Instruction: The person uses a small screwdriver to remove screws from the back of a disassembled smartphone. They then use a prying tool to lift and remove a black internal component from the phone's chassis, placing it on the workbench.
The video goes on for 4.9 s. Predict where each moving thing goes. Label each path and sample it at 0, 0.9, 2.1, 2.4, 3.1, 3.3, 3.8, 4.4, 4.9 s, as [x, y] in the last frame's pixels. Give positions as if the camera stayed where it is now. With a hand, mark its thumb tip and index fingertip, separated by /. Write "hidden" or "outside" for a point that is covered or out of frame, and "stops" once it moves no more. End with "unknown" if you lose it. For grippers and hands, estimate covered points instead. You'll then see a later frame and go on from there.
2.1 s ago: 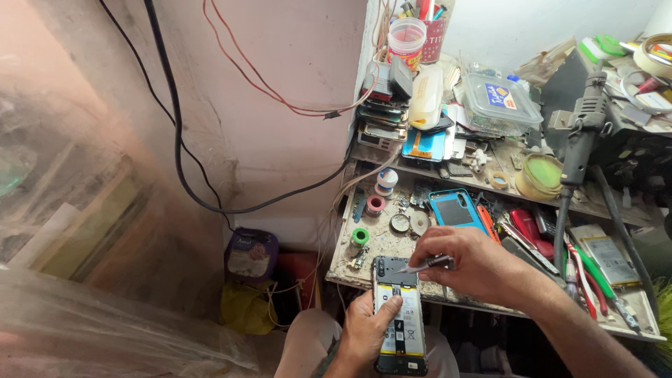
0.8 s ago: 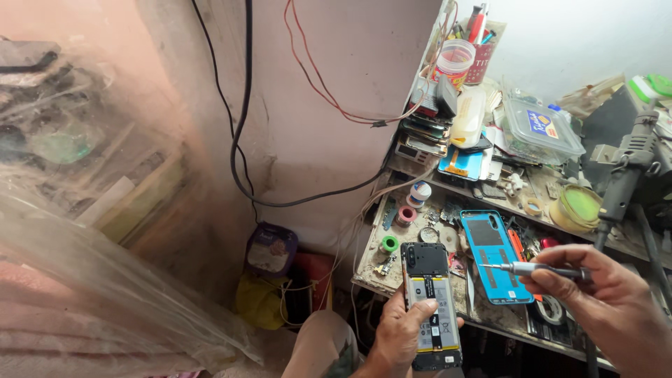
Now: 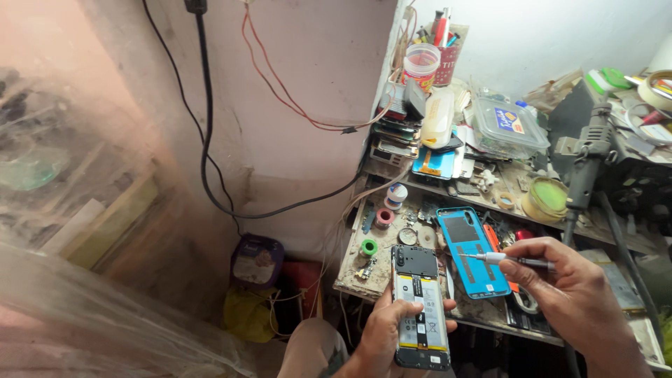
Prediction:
small precision screwdriver: [506, 259] [437, 273] [429, 270] [432, 268] [426, 267] [427, 268] [437, 268] stops
right hand: [510, 270]/[508, 257] [438, 280]/[439, 269] [426, 279]/[420, 267] [429, 277]/[431, 246] [428, 278]/[421, 260] [431, 283]/[421, 257] [438, 276]/[428, 267] [442, 276]/[436, 264] [439, 279]/[434, 267]

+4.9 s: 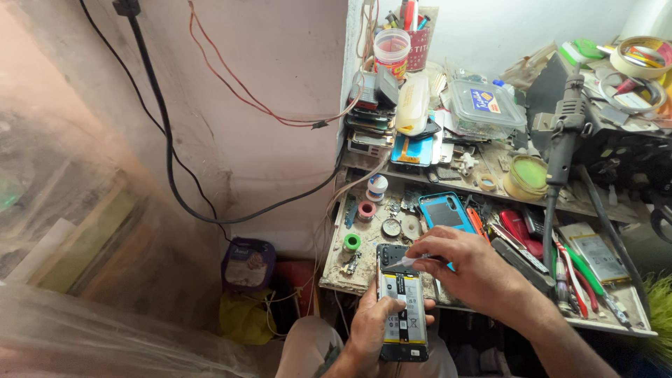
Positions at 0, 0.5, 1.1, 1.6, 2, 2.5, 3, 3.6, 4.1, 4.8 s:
small precision screwdriver: [414, 259] [414, 259] [436, 248] [433, 255] [417, 256] [412, 251] [415, 247] [418, 245] [416, 248] [435, 243]
right hand: [416, 267]/[411, 255] [414, 266]/[412, 253] [436, 257]/[435, 243] [435, 263]/[434, 252] [417, 259]/[417, 251] [410, 253]/[397, 249] [412, 257]/[403, 216] [408, 246]/[407, 218] [411, 265]/[401, 233] [444, 250]/[435, 244]

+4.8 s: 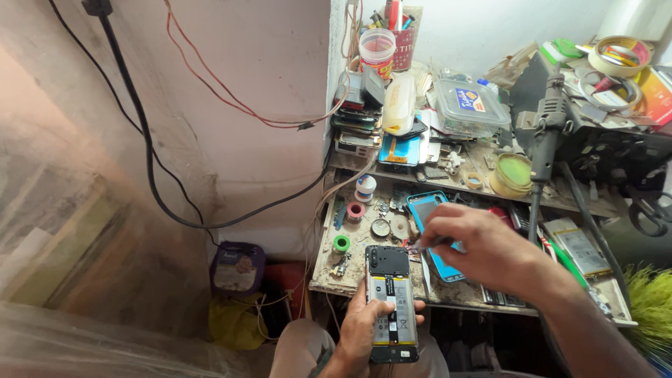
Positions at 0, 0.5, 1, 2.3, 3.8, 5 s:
small precision screwdriver: [424, 244] [491, 247] [483, 239] [450, 236] [388, 253] [391, 255]
right hand: [434, 251]/[425, 245] [489, 252]/[501, 243] [485, 248]/[474, 227] [447, 246]/[435, 220] [394, 263]/[377, 242] [398, 259]/[386, 255]

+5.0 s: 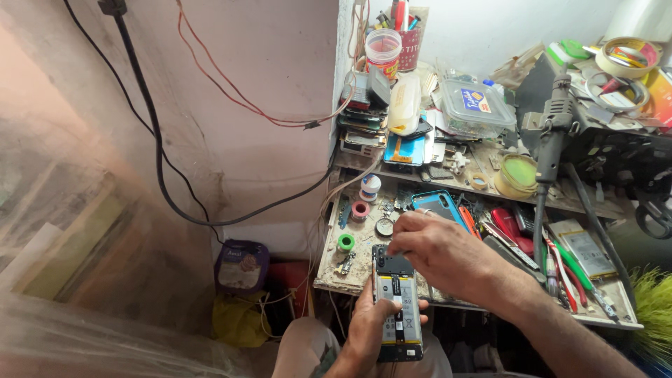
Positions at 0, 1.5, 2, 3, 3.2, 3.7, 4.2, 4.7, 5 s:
small precision screwdriver: [397, 252] [432, 243] [432, 240] [440, 236] [439, 236] [437, 237] [489, 221] [495, 230] [492, 236]
right hand: [404, 256]/[392, 252] [435, 244]/[437, 236] [428, 249]/[427, 223] [432, 243]/[429, 217] [437, 242]/[438, 226] [438, 244]/[428, 235] [491, 224]/[487, 218] [497, 234]/[491, 229] [491, 238]/[487, 230]

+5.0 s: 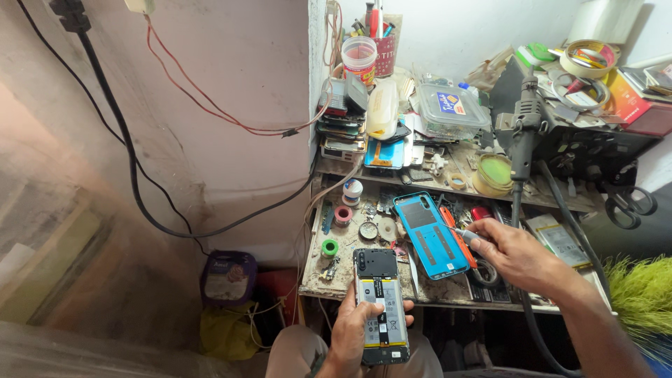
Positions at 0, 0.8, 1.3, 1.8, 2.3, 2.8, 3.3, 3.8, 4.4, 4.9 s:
small precision screwdriver: [471, 236] [444, 234] [443, 233] [437, 250] [426, 253] [421, 253] [416, 251] [411, 246] [412, 247] [420, 249]
right hand: [470, 239]/[466, 231] [441, 235]/[446, 231] [440, 233]/[443, 230] [431, 262]/[427, 242] [417, 263]/[411, 248] [412, 264]/[403, 251] [404, 258]/[406, 228] [406, 253]/[408, 246] [406, 255]/[406, 245] [413, 261]/[403, 248]

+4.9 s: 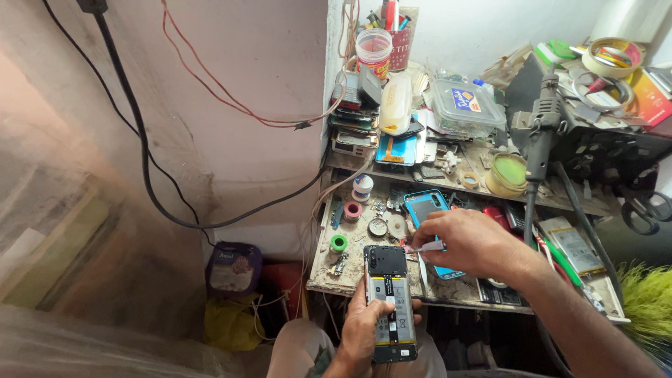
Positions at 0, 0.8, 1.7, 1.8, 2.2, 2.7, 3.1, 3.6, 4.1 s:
small precision screwdriver: [430, 247] [456, 224] [425, 244] [425, 244] [414, 244] [414, 242] [420, 243] stops
right hand: [423, 259]/[413, 245] [452, 230]/[457, 225] [418, 254]/[413, 237] [418, 254]/[415, 238] [411, 240]/[415, 239] [410, 242]/[415, 213] [412, 252]/[412, 230] [409, 252]/[406, 240] [412, 255]/[404, 241]

